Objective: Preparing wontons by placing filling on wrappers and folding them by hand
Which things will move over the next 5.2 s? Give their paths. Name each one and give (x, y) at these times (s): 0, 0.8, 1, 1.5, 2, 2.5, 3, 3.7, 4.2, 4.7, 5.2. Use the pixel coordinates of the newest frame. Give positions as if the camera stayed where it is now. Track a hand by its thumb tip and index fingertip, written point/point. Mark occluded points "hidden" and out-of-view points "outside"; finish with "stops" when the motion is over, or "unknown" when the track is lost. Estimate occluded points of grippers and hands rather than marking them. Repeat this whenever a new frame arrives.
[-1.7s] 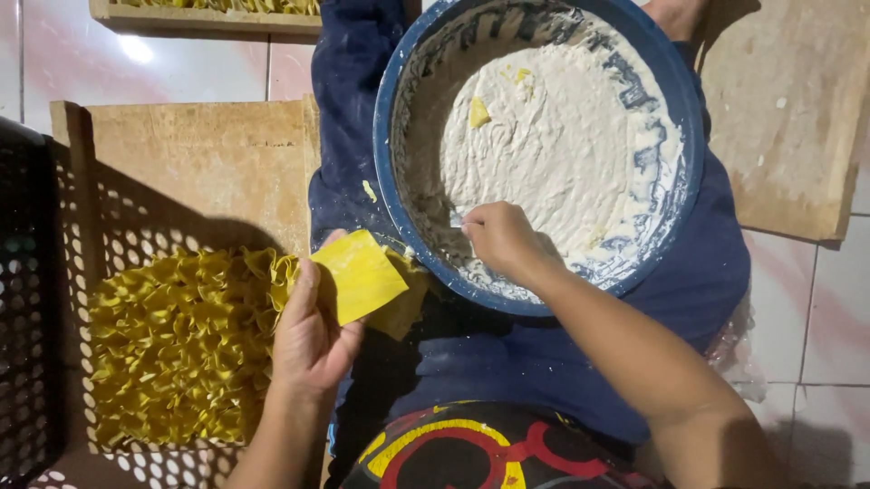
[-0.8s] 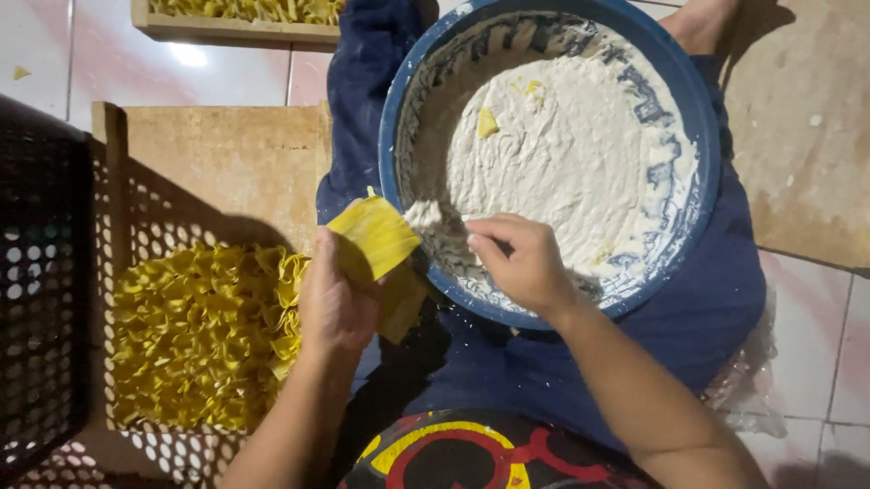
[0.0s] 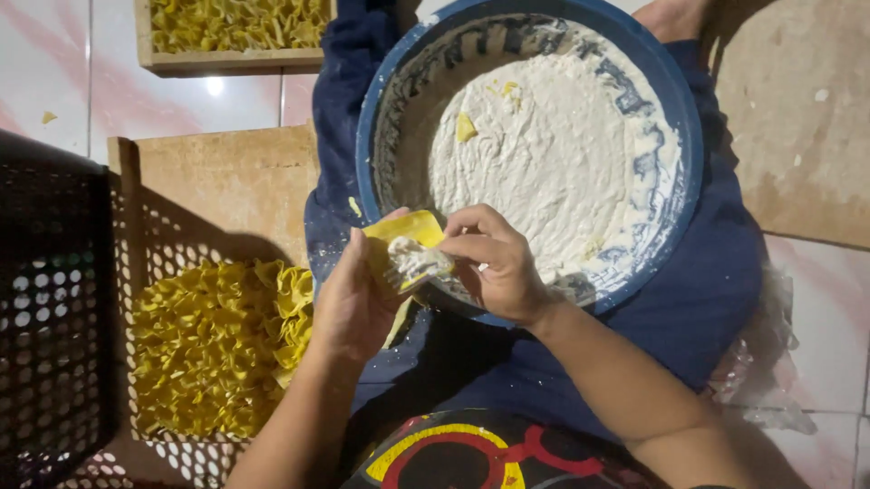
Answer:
metal fork: (442, 261) (455, 268) (449, 276) (467, 227) (469, 236) (445, 247) (455, 231) (495, 246) (493, 245) (490, 242) (484, 242)
yellow wonton wrapper: (405, 247) (422, 260) (423, 260) (426, 255) (456, 253) (429, 264) (260, 261) (292, 265) stops
left hand: (353, 225)/(404, 214) (422, 269)/(429, 251) (429, 271)/(433, 251) (417, 260)/(418, 241) (446, 272)/(448, 233) (428, 278)/(418, 268) (260, 269)/(251, 255) (325, 335)/(324, 321) (356, 342)/(356, 335) (372, 290)/(358, 262) (379, 285)/(374, 285)
right hand: (436, 252)/(429, 243) (446, 264)/(438, 258) (445, 266)/(432, 263) (458, 246)/(451, 241) (451, 266)/(459, 248) (470, 266)/(455, 251) (459, 250)/(454, 238) (514, 253)/(511, 248) (512, 257)/(510, 252) (507, 255)/(510, 246) (500, 254)/(502, 245)

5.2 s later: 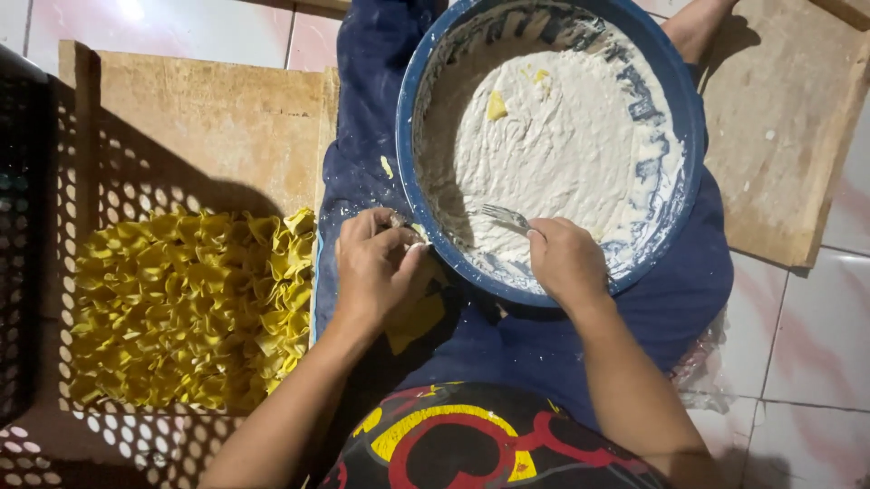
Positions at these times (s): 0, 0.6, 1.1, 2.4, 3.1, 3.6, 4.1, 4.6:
metal fork: (517, 221) (515, 220) (533, 206) (518, 205) (521, 176) (525, 189) (520, 209) (519, 193)
yellow wonton wrapper: hidden hidden hidden (431, 241) (542, 190) (533, 211) (465, 182) (448, 172)
small yellow wrapper scrap: (419, 239) (417, 237) (447, 218) (467, 172) stops
left hand: (421, 251)/(416, 251) (420, 240)/(414, 237) (455, 214)/(450, 209) (440, 275)/(429, 277) (513, 222)/(516, 223) (505, 222)/(494, 213) (429, 186)/(434, 162) (408, 169)/(421, 167)
right hand: (533, 234)/(531, 226) (533, 235)/(528, 227) (551, 226)/(546, 214) (536, 225)/(530, 213) (528, 211)/(516, 206) (526, 219)/(527, 210) (543, 218)/(539, 227) (545, 209)/(529, 199)

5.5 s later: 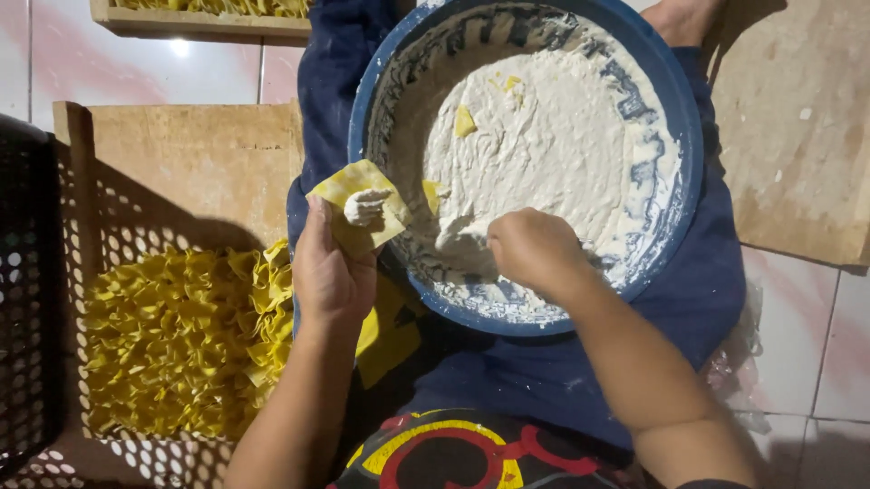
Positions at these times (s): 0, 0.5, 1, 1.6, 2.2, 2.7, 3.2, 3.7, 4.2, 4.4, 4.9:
metal fork: (476, 234) (440, 230) (441, 253) (480, 244) (460, 257) (505, 219) (494, 242) (511, 229) (478, 214) (476, 214) (522, 255)
yellow wonton wrapper: (359, 208) (401, 221) (428, 223) (440, 248) (443, 246) (453, 243) (472, 247) (393, 245) (282, 225) (287, 226) (295, 227)
yellow wonton wrapper: hidden hidden hidden hidden hidden hidden hidden hidden (365, 304) (365, 304) (374, 282)
left hand: (307, 201)/(341, 184) (347, 209)/(380, 199) (385, 204)/(427, 210) (418, 238)/(447, 224) (448, 255)/(450, 232) (437, 244)/(442, 228) (461, 265)/(460, 241) (384, 264)/(370, 251) (262, 234)/(250, 231) (279, 242)/(270, 233) (370, 324)/(372, 313)
right hand: (503, 243)/(500, 251) (470, 234)/(455, 221) (451, 238)/(444, 235) (464, 236)/(460, 237) (459, 253)/(446, 235) (472, 248)/(475, 238) (466, 255)/(468, 248) (492, 250)/(489, 235) (477, 233)/(474, 232) (474, 236)/(473, 229) (536, 266)/(541, 265)

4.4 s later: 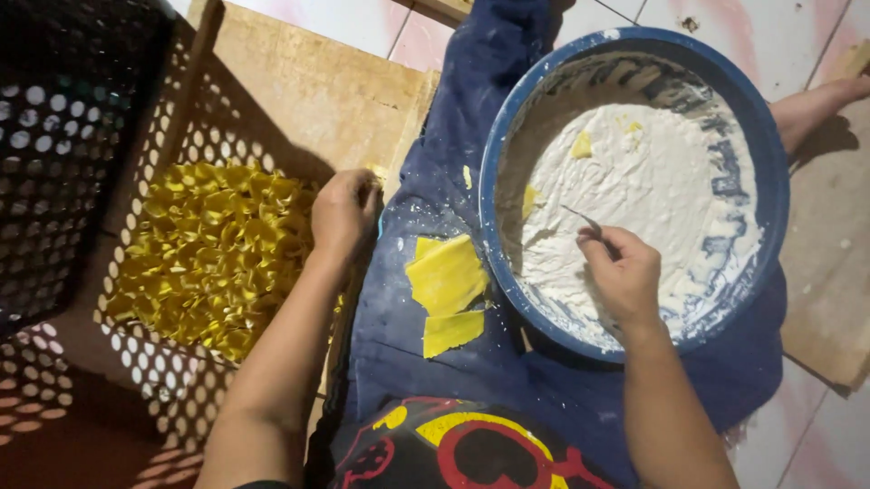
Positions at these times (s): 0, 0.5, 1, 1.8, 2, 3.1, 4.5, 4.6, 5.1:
metal fork: (591, 225) (604, 276) (587, 261) (592, 261) (626, 269) (586, 261) (627, 286) (629, 289) (603, 297)
yellow wonton wrapper: (446, 274) (462, 258) (467, 267) (531, 230) (499, 209) (489, 227) (561, 271) (565, 273) (571, 270)
left hand: (378, 191)/(372, 180) (473, 297)/(479, 287) (448, 273)/(455, 272) (511, 213)/(532, 225) (493, 205)/(507, 199) (472, 206)/(494, 216) (557, 267)/(571, 253) (567, 276)/(575, 258) (577, 284)/(577, 268)
right hand: (581, 245)/(582, 239) (618, 291)/(618, 292) (597, 278)/(582, 275) (608, 277)/(612, 263) (621, 277)/(624, 261) (605, 272)/(590, 271) (616, 273)/(614, 269) (616, 276)/(613, 272) (606, 281)/(596, 268)

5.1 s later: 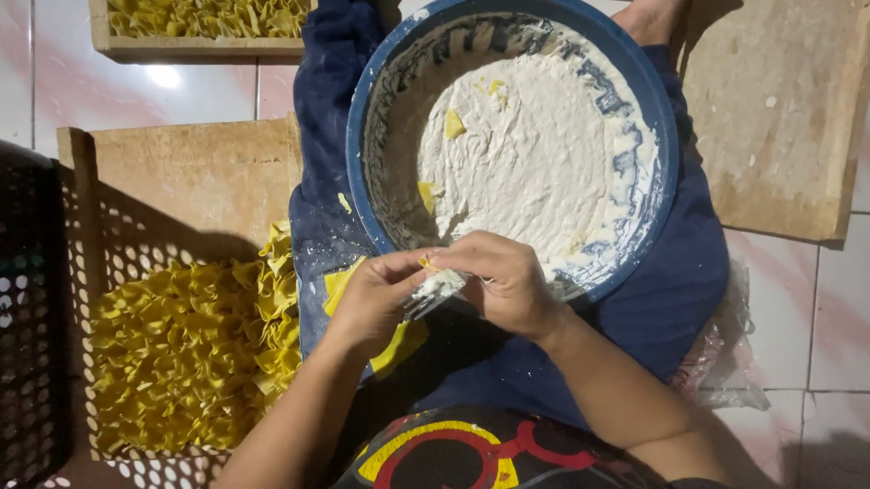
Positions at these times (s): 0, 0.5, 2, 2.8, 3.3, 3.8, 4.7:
metal fork: (446, 283) (488, 240) (468, 234) (471, 235) (500, 241) (476, 248) (445, 251)
yellow wonton wrapper: (428, 264) (446, 271) (272, 258) (280, 262) (241, 269) stops
yellow wonton wrapper: hidden hidden (377, 303) (377, 303) (377, 303) (381, 299) (356, 258)
left hand: (440, 273)/(442, 257) (440, 278)/(438, 258) (274, 250)/(266, 250) (288, 258)/(293, 248) (331, 316)/(338, 310) (366, 331)/(368, 327) (329, 256)/(342, 261)
right hand: (445, 266)/(428, 258) (464, 257)/(463, 255) (476, 250)/(465, 251) (477, 247)/(471, 251) (525, 247)/(518, 243) (492, 251)/(487, 266) (467, 268)/(456, 256)

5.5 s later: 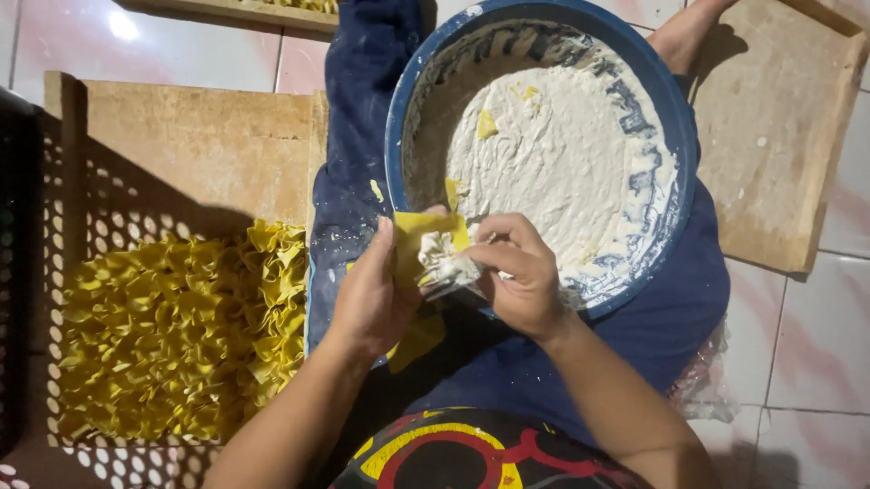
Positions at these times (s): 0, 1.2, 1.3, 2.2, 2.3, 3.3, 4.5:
metal fork: (459, 269) (457, 279) (487, 242) (474, 260) (482, 255) (492, 224) (474, 240)
yellow wonton wrapper: (428, 247) (441, 256) (453, 259) (459, 276) (429, 265) (233, 229) (233, 229)
yellow wonton wrapper: hidden hidden hidden (385, 285) (385, 285) (385, 285) (360, 259)
left hand: (382, 218)/(428, 208) (449, 266)/(450, 246) (448, 265)/(450, 245) (462, 282)/(464, 264) (426, 270)/(427, 253) (400, 329)/(402, 318) (336, 271)/(343, 254)
right hand: (457, 255)/(454, 251) (464, 254)/(449, 255) (473, 255)/(469, 243) (462, 268)/(465, 258) (477, 268)/(475, 253) (517, 238)/(507, 234) (485, 252)/(476, 253)

